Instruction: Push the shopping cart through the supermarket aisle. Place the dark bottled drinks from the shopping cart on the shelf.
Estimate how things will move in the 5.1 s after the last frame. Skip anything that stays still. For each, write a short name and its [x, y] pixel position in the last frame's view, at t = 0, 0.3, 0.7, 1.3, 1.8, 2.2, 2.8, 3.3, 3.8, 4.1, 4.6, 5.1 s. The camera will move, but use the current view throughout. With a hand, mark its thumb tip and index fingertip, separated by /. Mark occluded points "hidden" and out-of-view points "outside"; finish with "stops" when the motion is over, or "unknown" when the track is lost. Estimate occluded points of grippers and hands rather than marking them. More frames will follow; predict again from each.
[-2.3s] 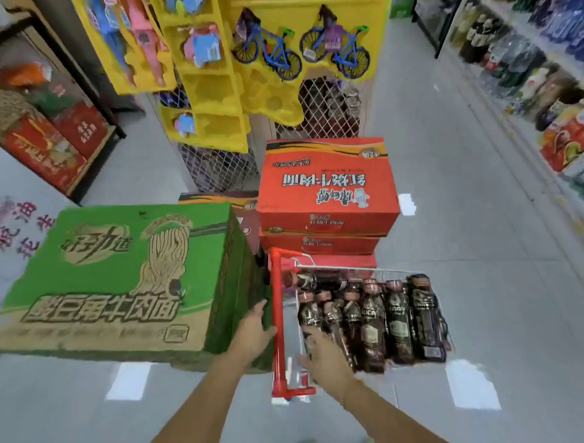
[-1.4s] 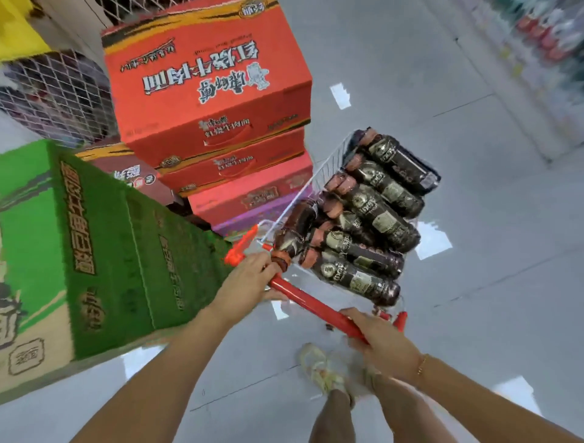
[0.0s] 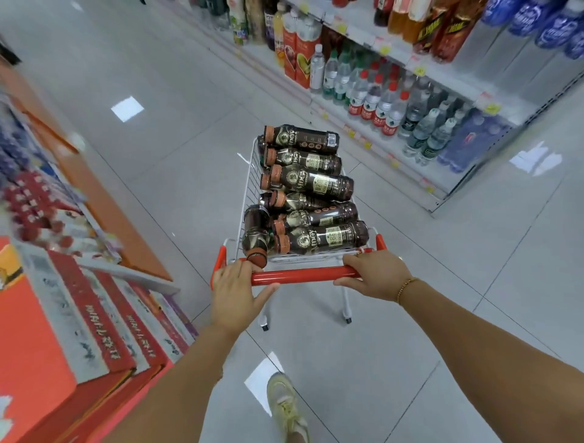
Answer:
shopping cart with red handle: [301, 215] [278, 144] [271, 78] [277, 25] [288, 16] outside stops
dark coffee bottle with brown cap: [308, 182] [308, 182] [308, 182] [308, 182] [308, 182] [311, 107] [299, 103] [268, 53] outside outside outside outside
dark coffee bottle with brown cap: [324, 238] [324, 238] [324, 238] [324, 238] [324, 238] [324, 238] [322, 35] [319, 17] outside outside outside outside
left hand: [277, 280]/[259, 278] [257, 204]/[243, 204] [260, 131]/[248, 136] [288, 78]/[283, 73] [316, 61]/[321, 65] outside outside outside outside outside outside outside
right hand: [334, 279]/[350, 269] [307, 206]/[324, 204] [303, 125]/[314, 132] [326, 54]/[327, 47] [359, 31]/[354, 27] [353, 22]/[336, 20] [334, 31]/[321, 28] [326, 20]/[321, 6] outside outside outside outside

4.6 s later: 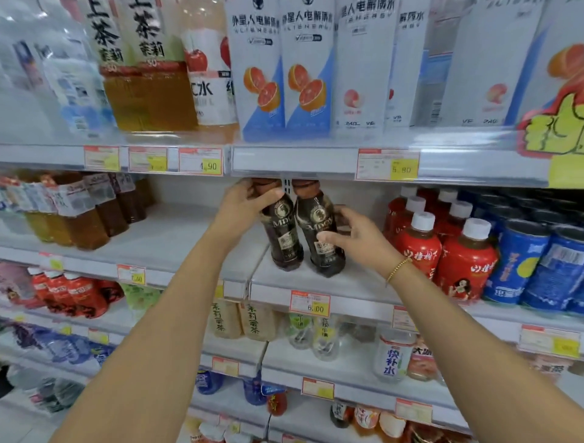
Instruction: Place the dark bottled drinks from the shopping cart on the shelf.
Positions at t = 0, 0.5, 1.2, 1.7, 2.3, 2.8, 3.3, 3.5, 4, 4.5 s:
dark coffee bottle with brown cap: [280, 227] [283, 222] [294, 199] [293, 191] [279, 190] hidden hidden hidden hidden hidden
dark coffee bottle with brown cap: [318, 228] [317, 228] [324, 200] [320, 193] [311, 191] hidden hidden hidden hidden hidden
left hand: [280, 195]/[275, 183] [300, 235]/[286, 213] [304, 212]/[296, 205] [303, 199]/[288, 195] [286, 194]/[283, 207] outside/[263, 436] outside outside outside outside
right hand: [318, 237]/[319, 213] [309, 245]/[327, 220] [314, 212]/[332, 202] [309, 204]/[324, 198] [309, 205]/[319, 210] [305, 438]/[314, 432] outside outside outside outside

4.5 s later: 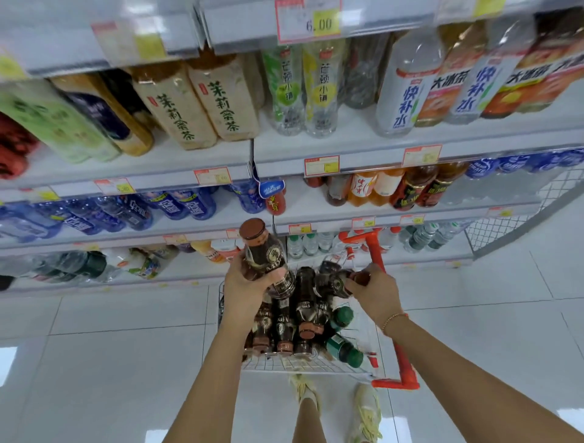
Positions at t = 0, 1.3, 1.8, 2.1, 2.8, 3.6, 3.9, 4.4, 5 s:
dark coffee bottle with brown cap: [266, 258] outside outside outside outside outside outside stops
dark coffee bottle with brown cap: [339, 282] outside outside outside outside outside stops
left hand: [284, 271]/[261, 250] outside outside outside outside outside outside outside [273, 331]/[245, 314]
right hand: [346, 280]/[362, 282] outside outside outside outside outside outside outside [322, 332]/[313, 298]

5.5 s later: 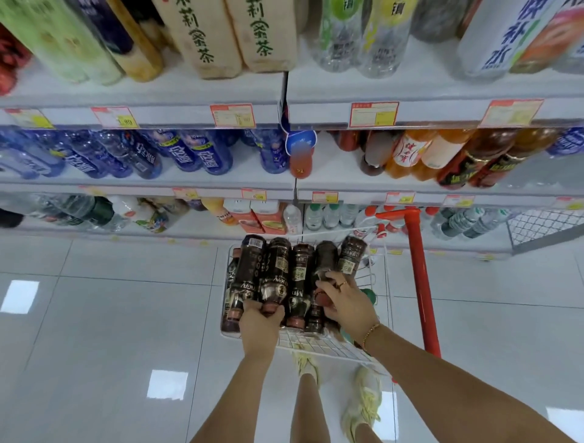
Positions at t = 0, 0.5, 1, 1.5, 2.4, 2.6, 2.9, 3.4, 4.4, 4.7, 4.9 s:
dark coffee bottle with brown cap: [275, 274] [252, 208] hidden hidden outside outside outside outside outside outside outside
dark coffee bottle with brown cap: [324, 271] [419, 164] hidden hidden outside outside outside outside outside outside outside
left hand: [280, 309]/[266, 308] [260, 197]/[239, 170] unknown
right hand: [328, 307]/[318, 281] [450, 138]/[466, 127] unknown

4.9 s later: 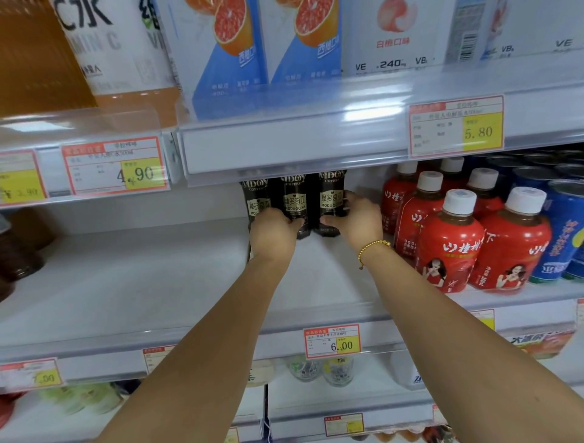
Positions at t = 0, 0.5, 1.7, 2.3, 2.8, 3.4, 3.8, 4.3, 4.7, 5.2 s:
dark coffee bottle with brown cap: hidden hidden outside outside outside outside hidden [287, 296] [287, 252] [264, 231]
dark coffee bottle with brown cap: hidden hidden outside outside outside outside outside [360, 236] [337, 228] [320, 225]
left hand: [301, 220]/[286, 235] [273, 210]/[259, 210] [254, 363]/[241, 417] outside outside outside outside [276, 241]/[274, 185] [309, 224]/[282, 178] [276, 245]/[253, 225]
right hand: [322, 219]/[333, 199] [319, 219]/[332, 198] [321, 337]/[334, 349] outside outside outside [420, 430]/[459, 348] [349, 271]/[367, 229] [322, 250]/[345, 220] [313, 256]/[327, 229]

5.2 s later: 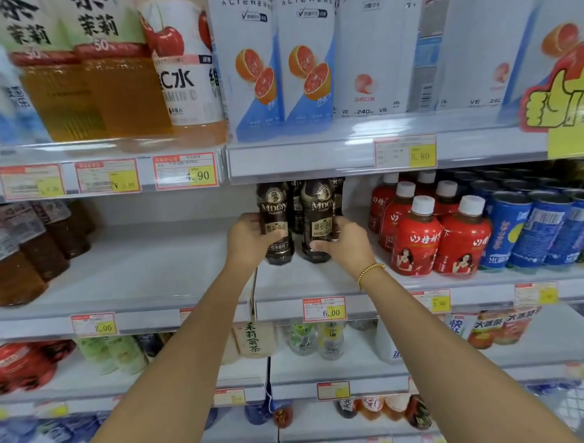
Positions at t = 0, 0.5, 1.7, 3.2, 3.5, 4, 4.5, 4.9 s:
dark coffee bottle with brown cap: [318, 220] [307, 213] stops
dark coffee bottle with brown cap: outside outside outside outside [251, 340] [262, 242] [264, 231] [264, 233]
dark coffee bottle with brown cap: outside outside outside outside [430, 313] [355, 222] [340, 214] [339, 213]
left hand: [283, 234]/[265, 219] [280, 230]/[267, 210] [245, 442]/outside outside [241, 309]/[219, 271] [266, 242]/[257, 200] [275, 209]/[265, 183] [268, 231]/[255, 196]
right hand: [312, 244]/[323, 225] [301, 232]/[314, 217] outside/[292, 437] outside [397, 343]/[425, 292] [352, 241]/[367, 211] [331, 213]/[349, 193] [330, 214]/[358, 195]

